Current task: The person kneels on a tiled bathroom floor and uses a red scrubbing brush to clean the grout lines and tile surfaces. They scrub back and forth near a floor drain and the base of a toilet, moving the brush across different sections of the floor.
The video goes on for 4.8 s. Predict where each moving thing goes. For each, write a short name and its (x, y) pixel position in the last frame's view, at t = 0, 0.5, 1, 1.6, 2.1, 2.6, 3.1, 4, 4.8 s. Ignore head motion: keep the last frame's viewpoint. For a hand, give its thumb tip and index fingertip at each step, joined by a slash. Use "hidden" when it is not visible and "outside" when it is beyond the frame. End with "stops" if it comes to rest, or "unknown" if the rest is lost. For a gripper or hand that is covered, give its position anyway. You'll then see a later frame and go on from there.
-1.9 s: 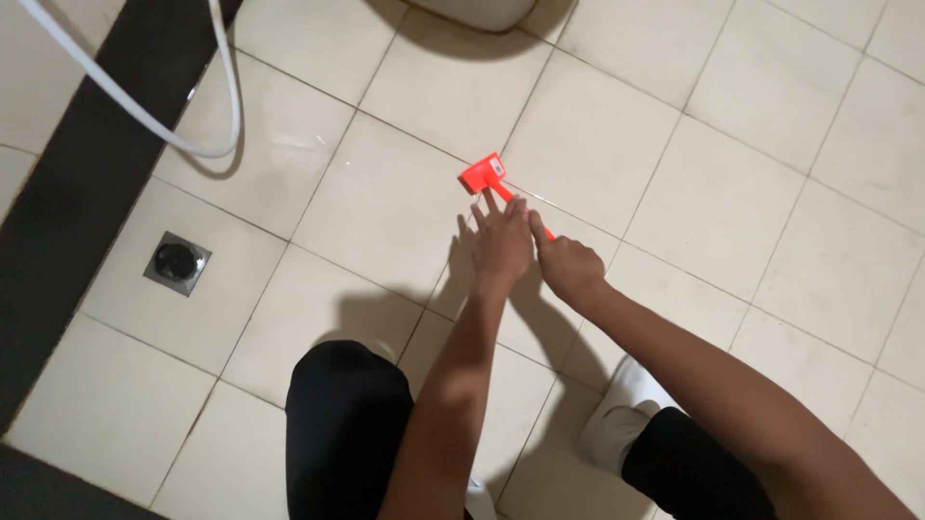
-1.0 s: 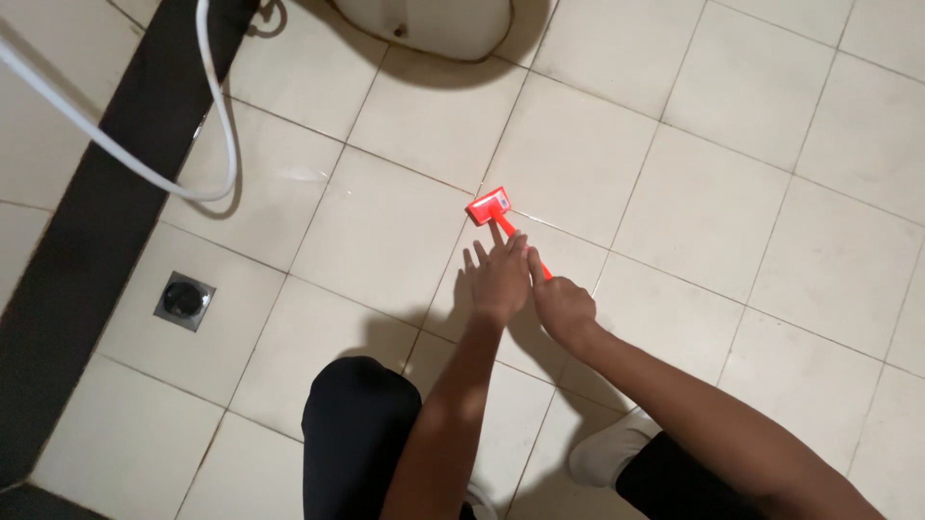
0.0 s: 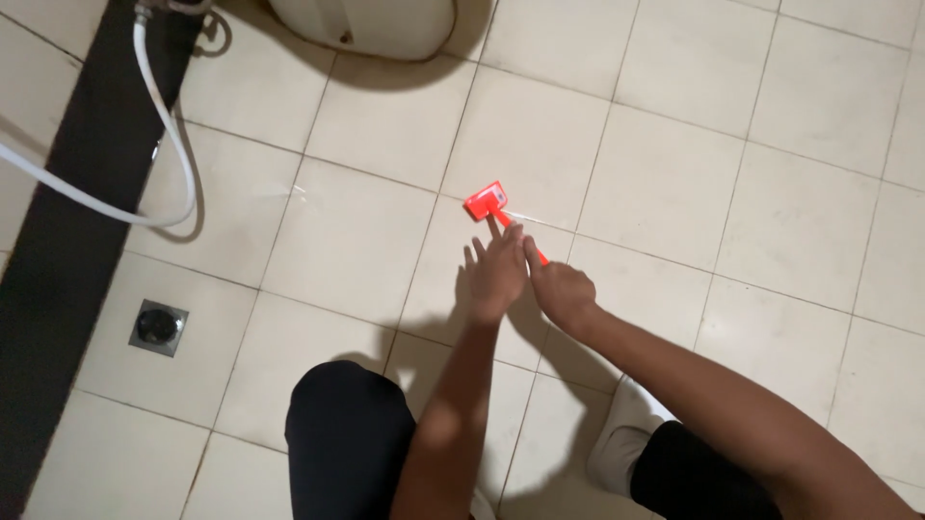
red scrubbing brush: (496, 211) (481, 180) (531, 219) (524, 210) (546, 221) (574, 249) (563, 209) (585, 209) (603, 215)
left hand: (522, 244)/(515, 226) (505, 204)/(497, 188) (560, 252)/(553, 234) (549, 237)/(540, 217) (574, 253)/(567, 234) (604, 279)/(593, 260) (592, 241)/(581, 223) (614, 240)/(602, 223) (625, 248)/(615, 232)
right hand: (550, 284)/(533, 239) (528, 241)/(516, 202) (582, 291)/(568, 246) (566, 275)/(556, 233) (587, 293)/(579, 249) (623, 317)/(608, 270) (595, 280)/(590, 238) (612, 280)/(609, 238) (626, 289)/(625, 247)

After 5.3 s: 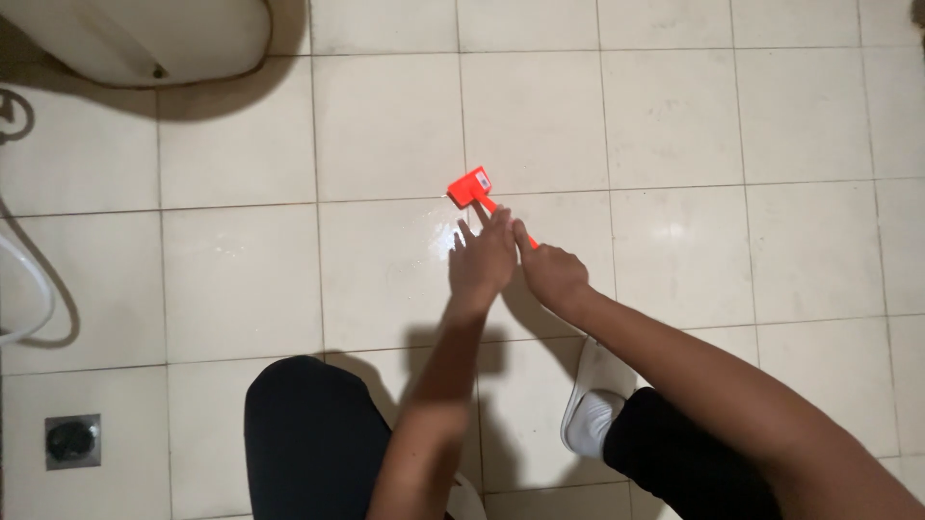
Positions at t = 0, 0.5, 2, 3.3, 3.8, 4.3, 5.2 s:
red scrubbing brush: (480, 196) (465, 176) (501, 171) (321, 203) (421, 230) (372, 207) (473, 234)
left hand: (511, 228)/(503, 211) (492, 201)/(485, 187) (524, 200)/(514, 186) (359, 221)/(347, 209) (459, 250)/(453, 234) (400, 227)/(392, 211) (523, 264)/(511, 234)
right hand: (536, 263)/(522, 222) (507, 242)/(500, 204) (539, 239)/(532, 197) (390, 248)/(364, 214) (497, 277)/(472, 241) (437, 256)/(412, 217) (553, 274)/(547, 241)

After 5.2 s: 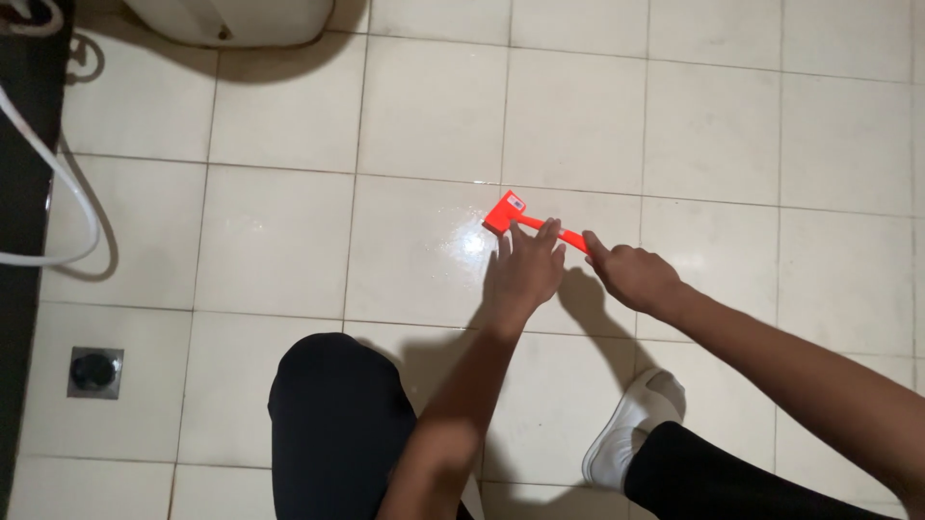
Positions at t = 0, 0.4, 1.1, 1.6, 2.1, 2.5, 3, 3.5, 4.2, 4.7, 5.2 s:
red scrubbing brush: (519, 218) (422, 185) (246, 222) (244, 340) (230, 355) (238, 356) (199, 351) (211, 357) (158, 352) (243, 369) (272, 407)
left hand: (564, 251)/(555, 223) (454, 204)/(445, 184) (286, 232)/(274, 218) (285, 341)/(274, 327) (270, 350)/(259, 338) (275, 350)/(263, 340) (235, 341)/(224, 334) (255, 347)/(247, 336) (184, 343)/(179, 336) (282, 357)/(270, 349) (319, 392)/(301, 380)
right hand: (591, 266)/(588, 235) (479, 225)/(482, 203) (318, 246)/(307, 221) (319, 347)/(305, 327) (325, 351)/(288, 329) (316, 356)/(294, 336) (275, 340)/(251, 324) (290, 350)/(270, 331) (231, 336)/(214, 325) (308, 364)/(295, 342) (349, 402)/(328, 379)

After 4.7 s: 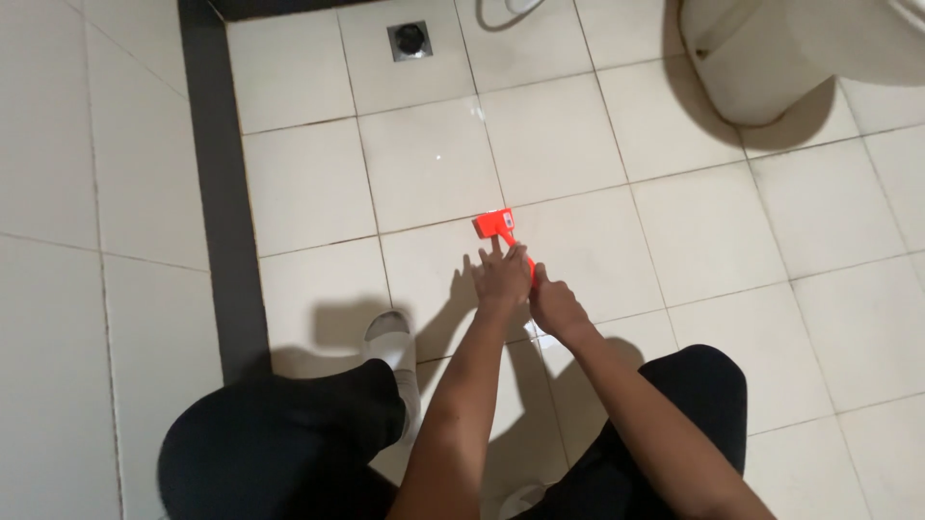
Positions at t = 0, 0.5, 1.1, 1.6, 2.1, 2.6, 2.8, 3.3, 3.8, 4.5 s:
red scrubbing brush: (503, 233) (494, 273) (487, 296) (487, 289) (478, 261) (474, 232) (483, 237) (440, 201) (451, 222) (446, 233)
left hand: (526, 260)/(519, 244) (519, 307)/(514, 285) (518, 327)/(511, 304) (519, 325)/(513, 302) (510, 293)/(504, 273) (501, 263)/(495, 244) (516, 267)/(509, 250) (472, 227)/(463, 212) (490, 246)/(481, 232) (484, 256)/(475, 241)
right hand: (533, 287)/(540, 266) (528, 340)/(535, 312) (524, 362)/(533, 336) (529, 345)/(533, 370) (518, 307)/(525, 338) (510, 273)/(520, 305) (525, 275)/(535, 307) (481, 236)/(491, 266) (493, 250)/(516, 281) (488, 259)/(514, 286)

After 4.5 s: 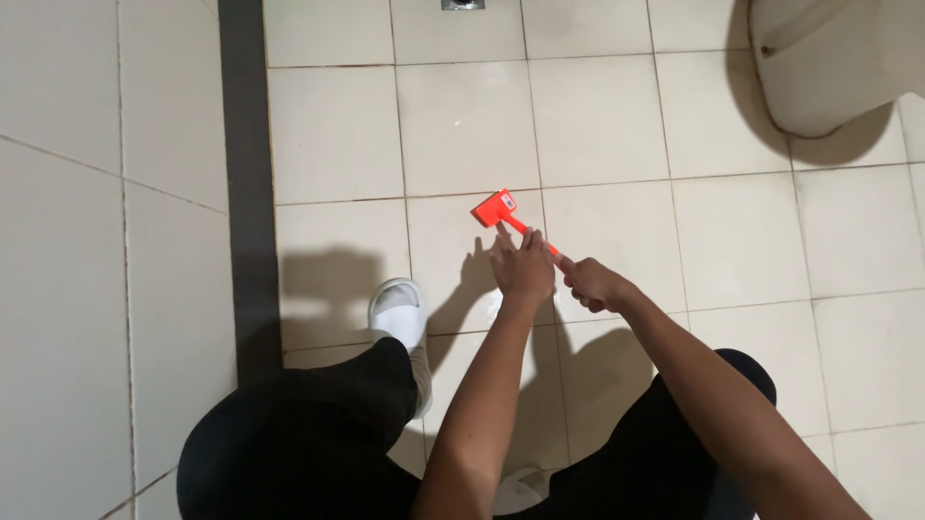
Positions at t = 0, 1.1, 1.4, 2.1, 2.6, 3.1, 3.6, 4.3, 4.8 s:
red scrubbing brush: (507, 218) (425, 201) (380, 175) (409, 185) (384, 164) (401, 167) (446, 199) (388, 140) (464, 208)
left hand: (546, 247)/(535, 230) (466, 222)/(458, 212) (417, 200)/(405, 184) (456, 206)/(441, 193) (431, 192)/(411, 174) (446, 197)/(427, 179) (488, 226)/(477, 211) (421, 161)/(411, 149) (503, 240)/(492, 224)
right hand: (552, 251)/(577, 283) (477, 231)/(501, 258) (432, 211)/(447, 235) (462, 211)/(490, 239) (450, 212)/(438, 213) (454, 202)/(476, 229) (493, 229)/(526, 261) (446, 193)/(436, 194) (512, 254)/(528, 287)

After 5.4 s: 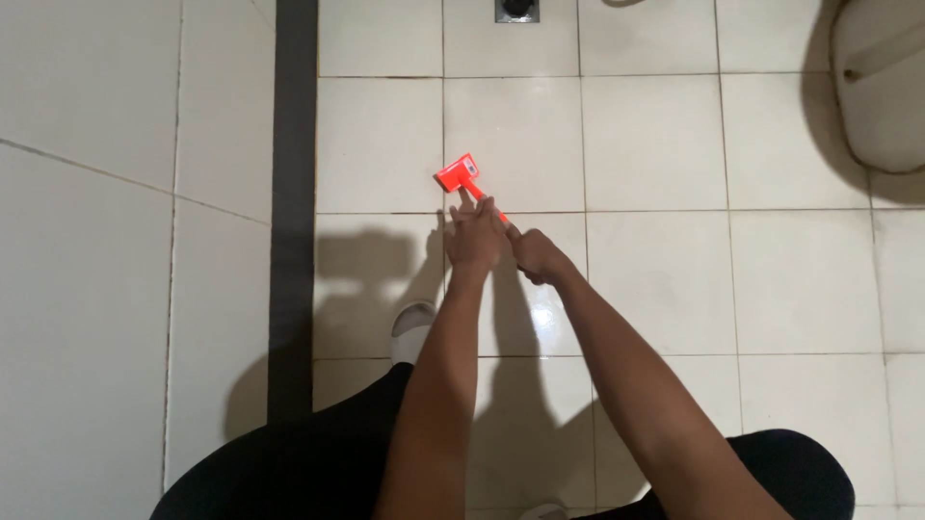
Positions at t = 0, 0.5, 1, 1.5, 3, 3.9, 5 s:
red scrubbing brush: (470, 185) (457, 179) (435, 166) (434, 150) (622, 281) (605, 181) (604, 266)
left hand: (499, 216)/(489, 198) (495, 216)/(485, 196) (472, 203)/(457, 183) (465, 187)/(456, 168) (647, 339)/(639, 312) (621, 234)/(615, 204) (622, 316)/(616, 287)
right hand: (508, 218)/(524, 258) (504, 217)/(524, 255) (474, 203)/(491, 244) (474, 204)/(469, 212) (651, 341)/(655, 388) (627, 233)/(618, 276) (627, 318)/(627, 361)

